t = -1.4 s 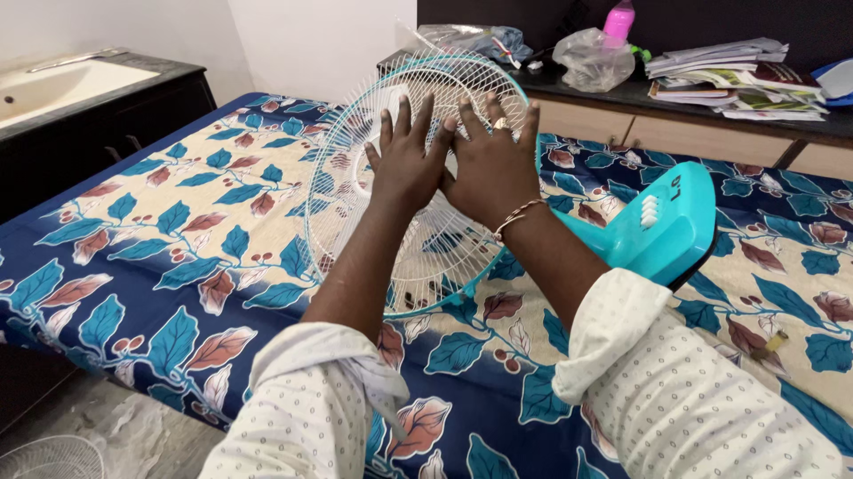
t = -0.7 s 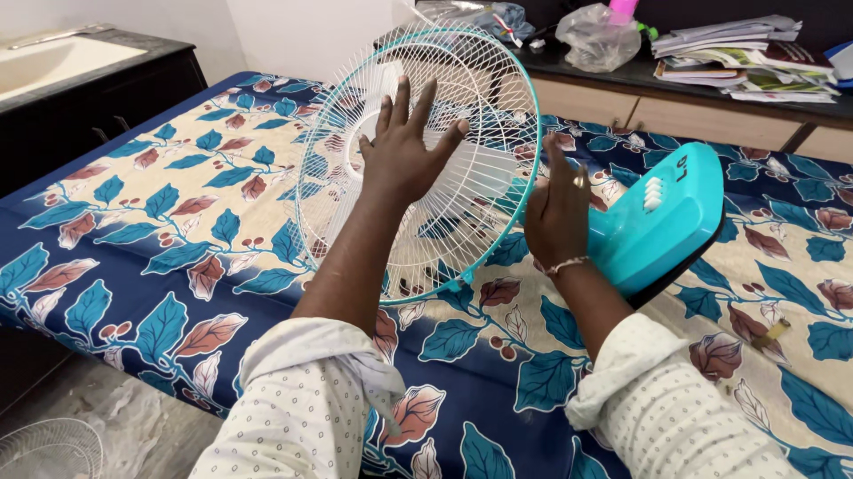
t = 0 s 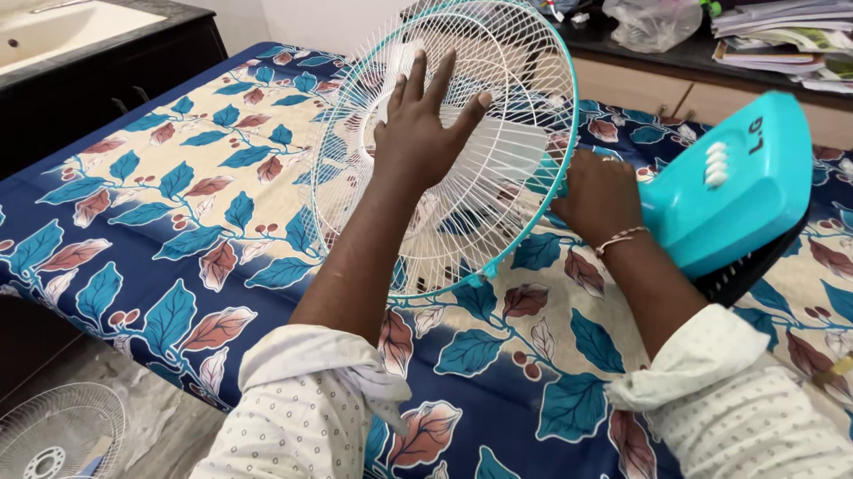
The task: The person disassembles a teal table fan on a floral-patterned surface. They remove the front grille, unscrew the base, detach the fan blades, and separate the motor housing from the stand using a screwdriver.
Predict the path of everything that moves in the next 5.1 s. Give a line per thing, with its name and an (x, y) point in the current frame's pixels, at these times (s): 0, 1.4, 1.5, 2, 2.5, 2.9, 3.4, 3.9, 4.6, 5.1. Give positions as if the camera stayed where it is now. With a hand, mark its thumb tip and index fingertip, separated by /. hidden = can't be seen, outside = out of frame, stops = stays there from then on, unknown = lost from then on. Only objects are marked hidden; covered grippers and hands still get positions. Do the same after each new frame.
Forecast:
teal table fan: (513, 166) (497, 131) (499, 133) (501, 144) (515, 172) stops
black fan base plate: (746, 270) (742, 77) (753, 82) (805, 111) outside stops
left hand: (487, 106)/(452, 55) (500, 99)/(458, 42) (500, 102)/(460, 44) (491, 153)/(455, 94) (513, 281)/(519, 221) (515, 357)/(525, 333) (493, 344)/(500, 331) (451, 313)/(450, 300) (383, 267)/(379, 262) (413, 278)/(407, 271)
right hand: (553, 204)/(572, 184) (534, 144)/(541, 115) (541, 150)/(545, 127) (587, 157)/(589, 114) (554, 252)/(560, 205) (549, 314)/(558, 276) (496, 299)/(491, 283) (488, 305)/(474, 278) (501, 315)/(495, 277) (587, 334)/(580, 327)

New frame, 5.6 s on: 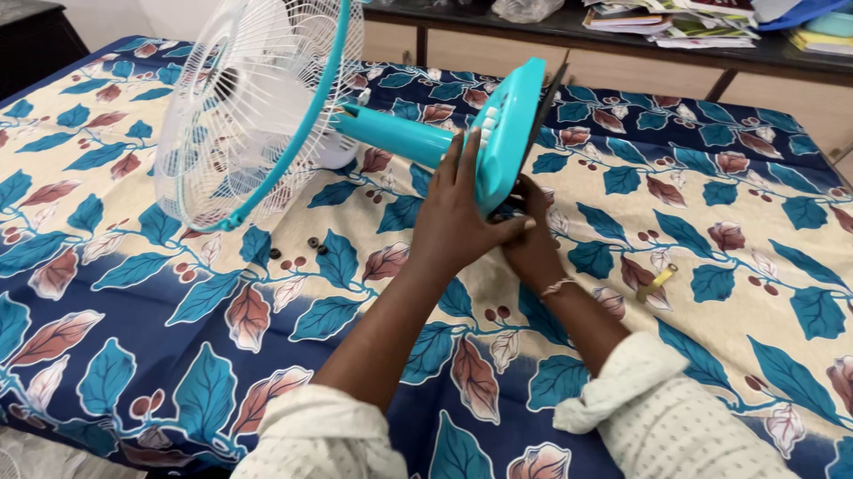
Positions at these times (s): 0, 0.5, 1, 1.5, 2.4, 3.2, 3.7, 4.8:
teal table fan: (340, 117) (325, 102) (301, 110) (287, 126) (259, 198) (259, 198) (261, 143) (270, 138)
black fan base plate: (540, 122) (477, 114) (438, 138) (438, 157) (405, 189) (405, 189) (425, 165) (428, 158)
yellow screwdriver: hidden hidden outside outside outside (414, 242) (428, 223) (415, 211)
left hand: (524, 223)/(471, 129) (451, 160)/(412, 97) (406, 176)/(378, 118) (412, 196)/(373, 133) outside/(596, 448) (404, 229)/(391, 229) (401, 206)/(355, 140) (390, 192)/(360, 133)
right hand: (495, 220)/(516, 177) (473, 247)/(462, 208) (530, 255)/(503, 241) (518, 253)/(492, 234) (506, 248)/(486, 235) (422, 260)/(414, 214) (439, 228)/(423, 222) (429, 218)/(406, 200)

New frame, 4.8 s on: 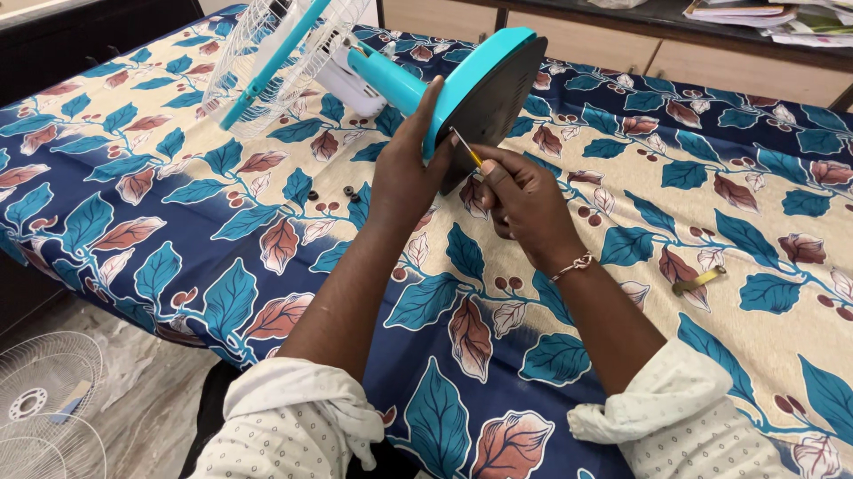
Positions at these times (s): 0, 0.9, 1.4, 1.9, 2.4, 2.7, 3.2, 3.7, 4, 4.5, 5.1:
black fan base plate: (496, 104) (494, 107) (490, 104) (487, 100) (486, 97) (489, 92) (496, 90) (495, 91) (494, 89) (497, 86) (499, 83)
yellow screwdriver: (476, 160) (482, 151) (476, 155) (482, 157) (484, 156) (482, 163) (493, 133) (485, 131) (468, 122) stops
right hand: (488, 167)/(469, 150) (491, 157)/(482, 149) (484, 161)/(482, 182) (482, 174)/(480, 146) (482, 171)/(473, 140) (483, 177)/(489, 162) (465, 132)/(470, 137) (453, 137)/(460, 133) (457, 130)/(465, 131) (453, 133)/(466, 123) (453, 138)/(467, 120)

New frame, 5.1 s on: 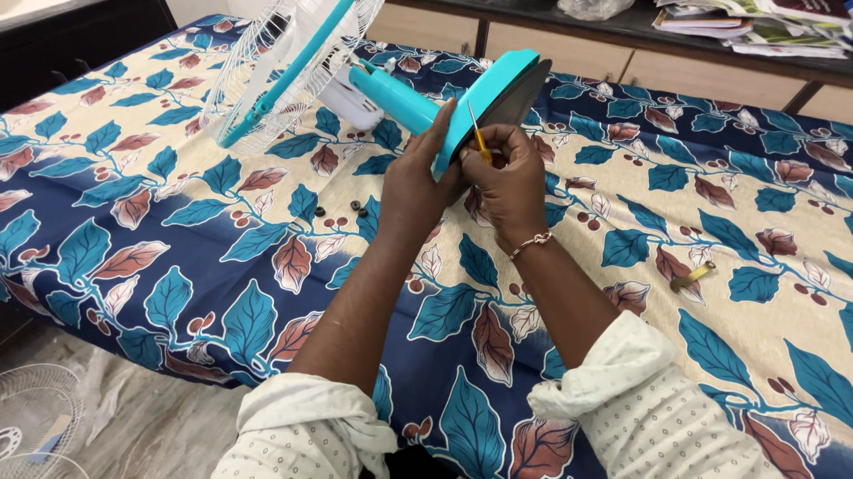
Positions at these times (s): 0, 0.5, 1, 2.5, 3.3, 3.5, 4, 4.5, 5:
teal table fan: (357, 76) (355, 79) (356, 80) (381, 92) stops
black fan base plate: (513, 102) (511, 104) (512, 107) (568, 198) (577, 200) (587, 187) (585, 186) (579, 190) (579, 196)
yellow screwdriver: (481, 141) (482, 142) (479, 146) hidden (635, 177) (645, 182) (647, 191) (631, 202) (613, 209)
left hand: (462, 166)/(449, 95) (460, 166)/(446, 98) (462, 169)/(445, 102) (529, 254)/(547, 235) (552, 262)/(561, 248) (567, 233)/(575, 230) (633, 308)/(640, 300) (628, 308)/(630, 308) (552, 239)/(556, 231)
right hand: (464, 154)/(477, 136) (466, 148)/(473, 144) (462, 156)/(474, 147) (609, 198)/(596, 187) (610, 186)/(620, 180) (619, 195)/(628, 187) (623, 206)/(626, 196) (609, 221)/(612, 210) (597, 234)/(600, 220)

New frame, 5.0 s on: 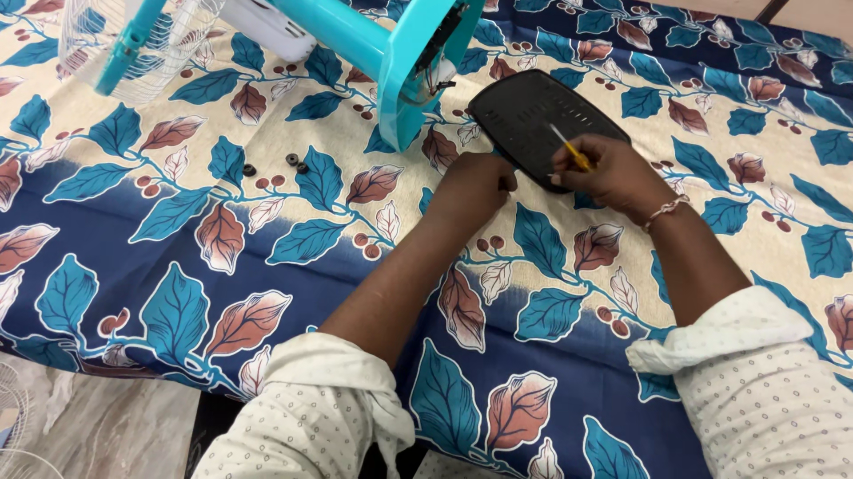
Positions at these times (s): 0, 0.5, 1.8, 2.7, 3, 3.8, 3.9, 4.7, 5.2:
teal table fan: (277, 19) (277, 19) (277, 19) (259, 4) (263, 4) outside stops
yellow screwdriver: (574, 153) (545, 154) (321, 108) (210, 63) (208, 65) (202, 50) (202, 49) (206, 53) (198, 67)
left hand: (506, 192)/(511, 182) (474, 189)/(479, 176) (185, 105)/(89, 29) (142, 60)/(182, 78) (150, 63)/(184, 82) (157, 63)/(183, 82) (157, 62)/(184, 82) (158, 66)/(182, 85) (156, 68)/(182, 91)
right hand: (557, 184)/(559, 167) (535, 183)/(533, 169) (332, 126)/(316, 92) (229, 85)/(205, 50) (212, 76)/(199, 52) (202, 62)/(191, 40) (198, 63)/(192, 40) (205, 67)/(195, 41) (201, 65)/(230, 68)

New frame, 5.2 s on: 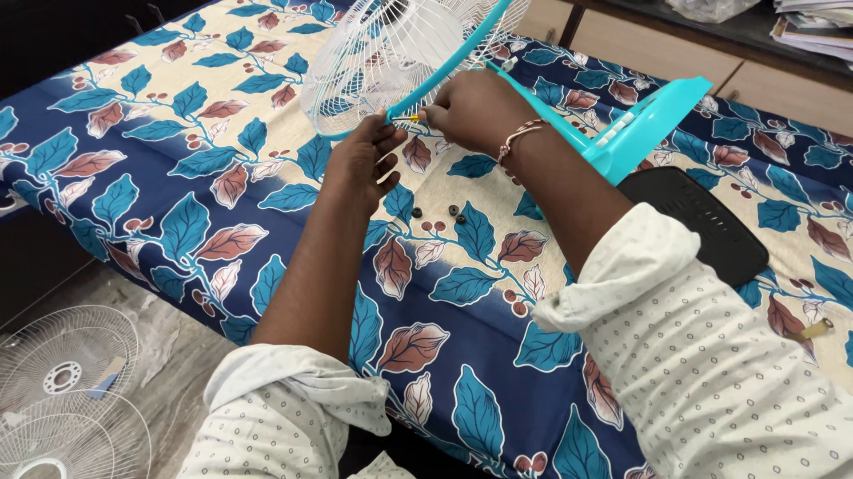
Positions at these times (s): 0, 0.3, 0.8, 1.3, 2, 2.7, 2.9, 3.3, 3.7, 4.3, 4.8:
yellow screwdriver: (418, 117) (424, 103) (424, 110) (428, 98) (432, 90) stops
right hand: (424, 116)/(440, 120) (412, 106)/(420, 96) (426, 121)/(429, 102) (414, 103)/(426, 89) (423, 81)/(438, 67) (440, 78)/(458, 49) (432, 69)/(439, 49) (437, 68)/(448, 46) (439, 72)/(450, 48) (444, 74)/(452, 52) (446, 72)/(457, 51)

